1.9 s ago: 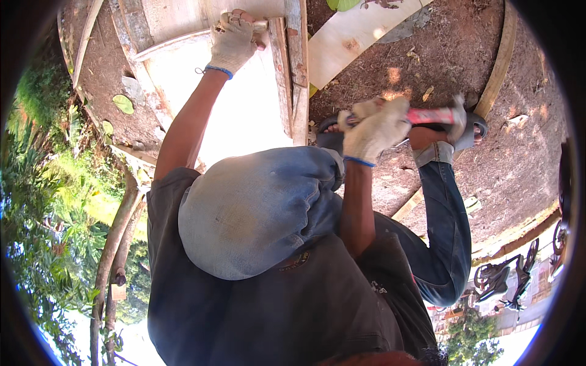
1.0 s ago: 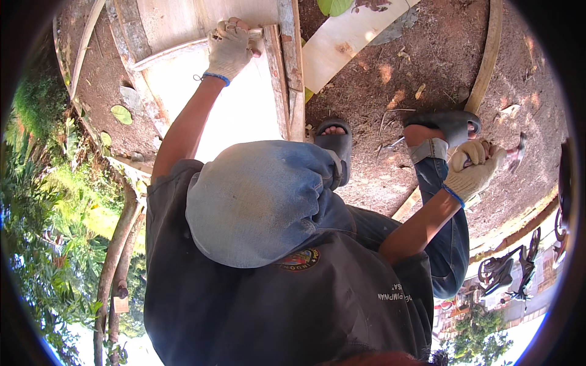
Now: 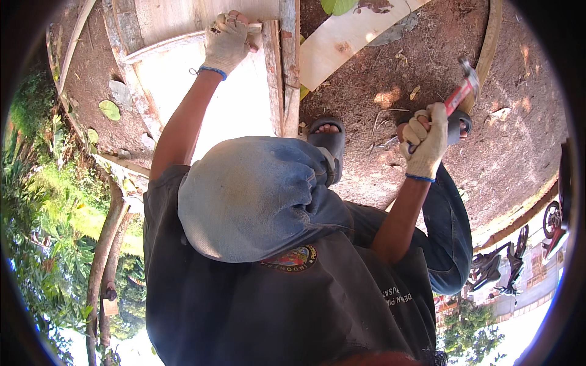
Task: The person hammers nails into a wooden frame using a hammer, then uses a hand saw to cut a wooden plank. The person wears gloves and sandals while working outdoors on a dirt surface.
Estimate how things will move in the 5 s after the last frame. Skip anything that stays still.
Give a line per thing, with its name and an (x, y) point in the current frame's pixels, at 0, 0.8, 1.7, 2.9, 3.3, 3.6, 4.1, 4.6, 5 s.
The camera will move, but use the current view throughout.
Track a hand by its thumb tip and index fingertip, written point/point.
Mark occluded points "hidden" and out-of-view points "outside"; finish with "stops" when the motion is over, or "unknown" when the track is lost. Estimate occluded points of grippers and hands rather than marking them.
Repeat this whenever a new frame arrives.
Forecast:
red-handled claw hammer: (452, 103) (473, 137) (383, 61) (362, 65) (316, 96) (316, 96) (316, 96) (316, 96) (372, 50)
left hand: (253, 42)/(239, 17) (256, 42)/(245, 17) (239, 29)/(220, 20) (313, 83)/(271, 66) (303, 92)/(270, 68) (305, 97)/(267, 72) (309, 99)/(271, 70) (308, 93)/(271, 69) (296, 67)/(282, 54)
right hand: (436, 103)/(431, 121) (463, 118)/(449, 126) (367, 66)/(379, 75) (370, 62)/(375, 65) outside outside/(287, 5) outside (363, 11)/(364, 17) (365, 45)/(384, 50)

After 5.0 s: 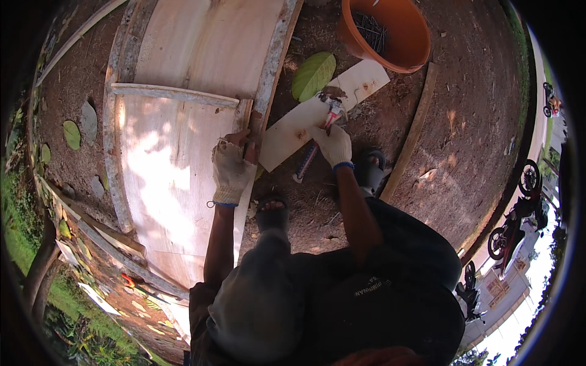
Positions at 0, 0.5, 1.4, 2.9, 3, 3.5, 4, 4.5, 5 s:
metal nail: hidden hidden hidden outside hidden hidden hidden (98, 301) (106, 191)
left hand: (256, 145)/(246, 131) (368, 50)/(368, 43) (375, 26)/(365, 22) outside outside outside (247, 311)/(267, 294) (91, 304)/(118, 308) (105, 198)/(110, 189)
right hand: (311, 130)/(325, 134) (313, 127)/(316, 138) (331, 148)/(331, 158) (538, 83)/(535, 94) unknown

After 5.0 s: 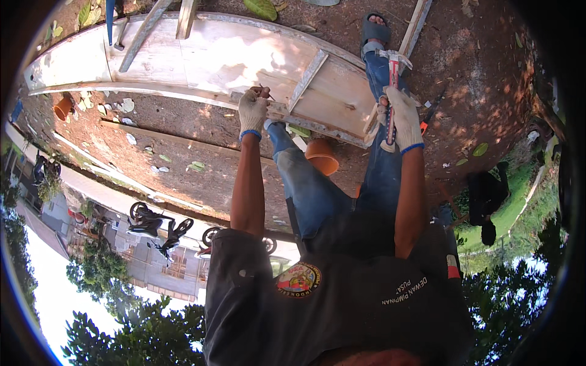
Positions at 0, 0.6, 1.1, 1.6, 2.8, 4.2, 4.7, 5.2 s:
red-handled claw hammer: (393, 96) (373, 80) (361, 65) (331, 79) (358, 86) (348, 88) (363, 94) (359, 72)
metal nail: (267, 94) hidden hidden hidden (316, 102) (317, 105) hidden hidden
left hand: (265, 99)/(267, 92) (322, 40)/(319, 39) (312, 35)/(310, 33) (309, 35)/(307, 35) (320, 105)/(318, 104) (319, 108)/(319, 107) (321, 38)/(319, 37) (324, 37)/(320, 38)
right hand: (389, 87)/(383, 92) (368, 79)/(367, 89) (351, 65)/(355, 74) (324, 71)/(328, 83) (346, 82)/(348, 84) (336, 92)/(340, 96) (354, 92)/(357, 99) (351, 71)/(353, 79)

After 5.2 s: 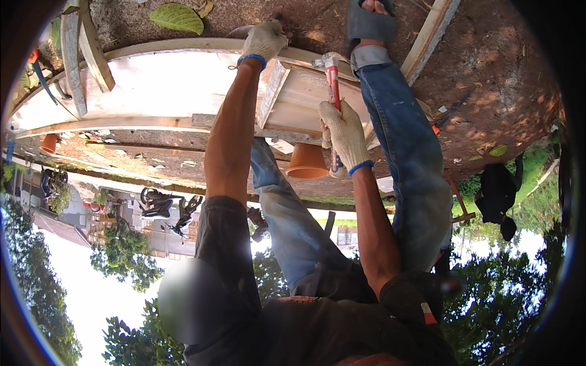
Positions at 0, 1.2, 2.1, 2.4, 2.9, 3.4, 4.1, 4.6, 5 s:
red-handled claw hammer: (335, 102) (337, 33) (328, 46) (335, 37) (336, 45) (353, 15) (327, 47) (336, 12) outside
left hand: (288, 35)/(283, 36) (289, 39)/(288, 38) (294, 44)/(289, 44) (296, 42)/(287, 42) (262, 60)/(232, 41) (254, 64)/(235, 54) (250, 61)/(237, 47) (252, 59)/(238, 37) (249, 63)/(234, 38)
right hand: (321, 104)/(326, 114) (313, 28)/(324, 40) (312, 41)/(328, 57) (309, 41)/(325, 52) (324, 46)/(329, 56) (334, 9)/(340, 25) (312, 48)/(323, 54) (315, 21)/(326, 38) (327, 3)/(324, 24)

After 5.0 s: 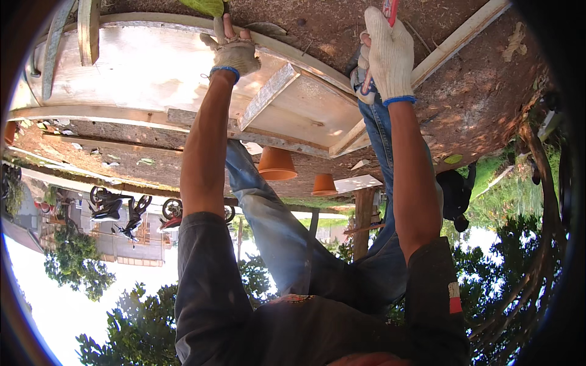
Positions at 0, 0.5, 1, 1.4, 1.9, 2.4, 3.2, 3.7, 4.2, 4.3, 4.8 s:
red-handled claw hammer: (385, 27) (364, 44) (341, 71) (398, 36) (354, 57) (329, 75) (379, 55) (401, 78) (319, 121) (316, 123) (309, 150)
left hand: (250, 60)/(239, 31) (249, 61)/(242, 32) (251, 53)/(242, 33) (251, 53)/(242, 28) (252, 52)/(245, 35) (251, 50)/(245, 34) (249, 61)/(246, 35) (262, 49)/(250, 26) (221, 143)/(220, 149) (228, 159)/(226, 164) (271, 184)/(265, 174)
right hand: (369, 32)/(354, 46) (340, 45)/(346, 50) (342, 58)/(349, 65) (379, 21)/(380, 42) (349, 49)/(351, 60) (355, 44)/(354, 57) (367, 64)/(369, 70) (399, 67)/(396, 83) (310, 124)/(319, 133) (313, 139)/(326, 143) (303, 157)/(316, 158)

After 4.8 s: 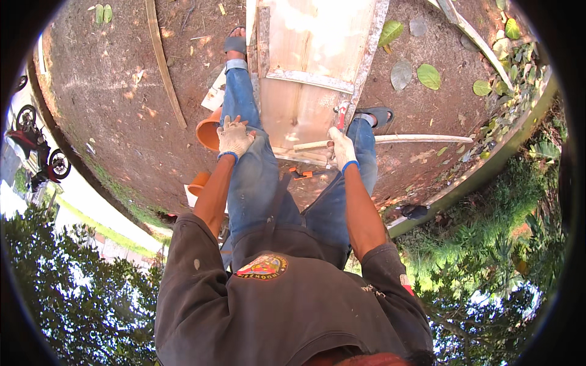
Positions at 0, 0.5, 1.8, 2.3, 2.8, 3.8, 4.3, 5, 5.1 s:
red-handled claw hammer: (339, 128) (363, 136) hidden hidden (249, 14) (171, 103) (158, 126) (194, 92) (200, 91)
long narrow wooden plank: (394, 138) (394, 138) (394, 138) (394, 138) (394, 138) (394, 138) (394, 138) (345, 140) (368, 135)
left hand: (252, 134)/(245, 123) (268, 121)/(260, 110) (143, 111)/(147, 115) (118, 83)/(124, 81) (98, 2)/(104, 1) unknown
right hand: (332, 129)/(332, 136) (356, 132)/(358, 142) (356, 174)/(355, 177) (264, 68)/(274, 78) (230, 22)/(245, 28) (161, 76)/(159, 76) (155, 123)/(152, 120) (235, 57)/(240, 61) (241, 57)/(246, 60)

